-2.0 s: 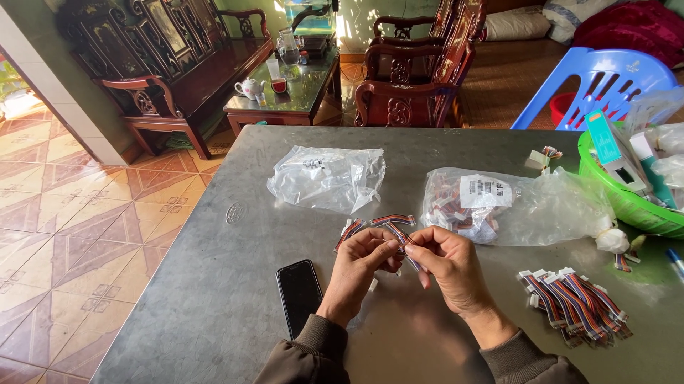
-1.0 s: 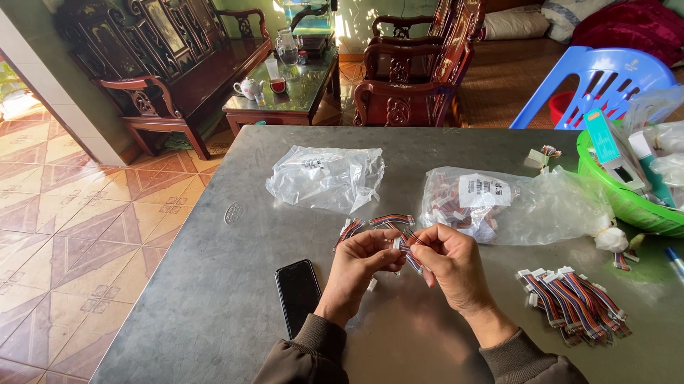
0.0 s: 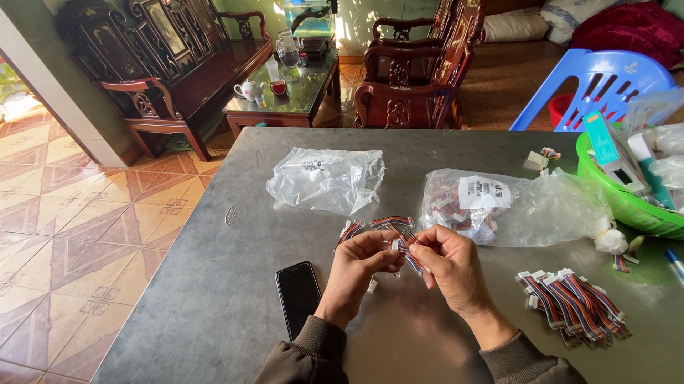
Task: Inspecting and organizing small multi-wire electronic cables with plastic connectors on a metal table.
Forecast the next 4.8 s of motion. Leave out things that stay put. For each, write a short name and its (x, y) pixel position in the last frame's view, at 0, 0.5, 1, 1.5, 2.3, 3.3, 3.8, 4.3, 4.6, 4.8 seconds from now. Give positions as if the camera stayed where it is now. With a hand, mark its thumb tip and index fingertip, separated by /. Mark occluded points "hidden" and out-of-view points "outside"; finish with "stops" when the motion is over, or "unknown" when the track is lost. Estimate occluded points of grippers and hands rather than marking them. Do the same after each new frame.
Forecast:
left hand: (399, 253)/(398, 234) (397, 252)/(396, 234) (396, 250)/(399, 235) (397, 251)/(400, 235) (397, 251)/(400, 237) (393, 239)/(396, 246) (393, 241)/(396, 250) (396, 244)/(397, 251) (398, 247)/(401, 245) (400, 251)/(403, 242)

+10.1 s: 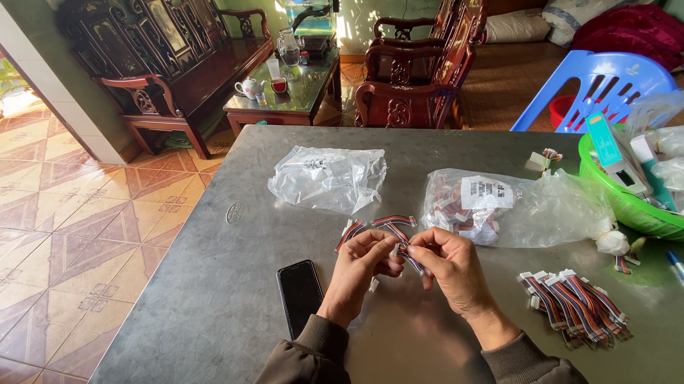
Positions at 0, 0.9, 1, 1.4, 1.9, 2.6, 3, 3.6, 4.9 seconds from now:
right hand: (410, 248)/(411, 257) (411, 246)/(413, 256) (413, 245)/(415, 257) (420, 245)/(427, 260) (418, 248)/(423, 259) (417, 247)/(422, 258) (416, 246)/(423, 259) (414, 246)/(418, 258) (413, 247)/(416, 258)

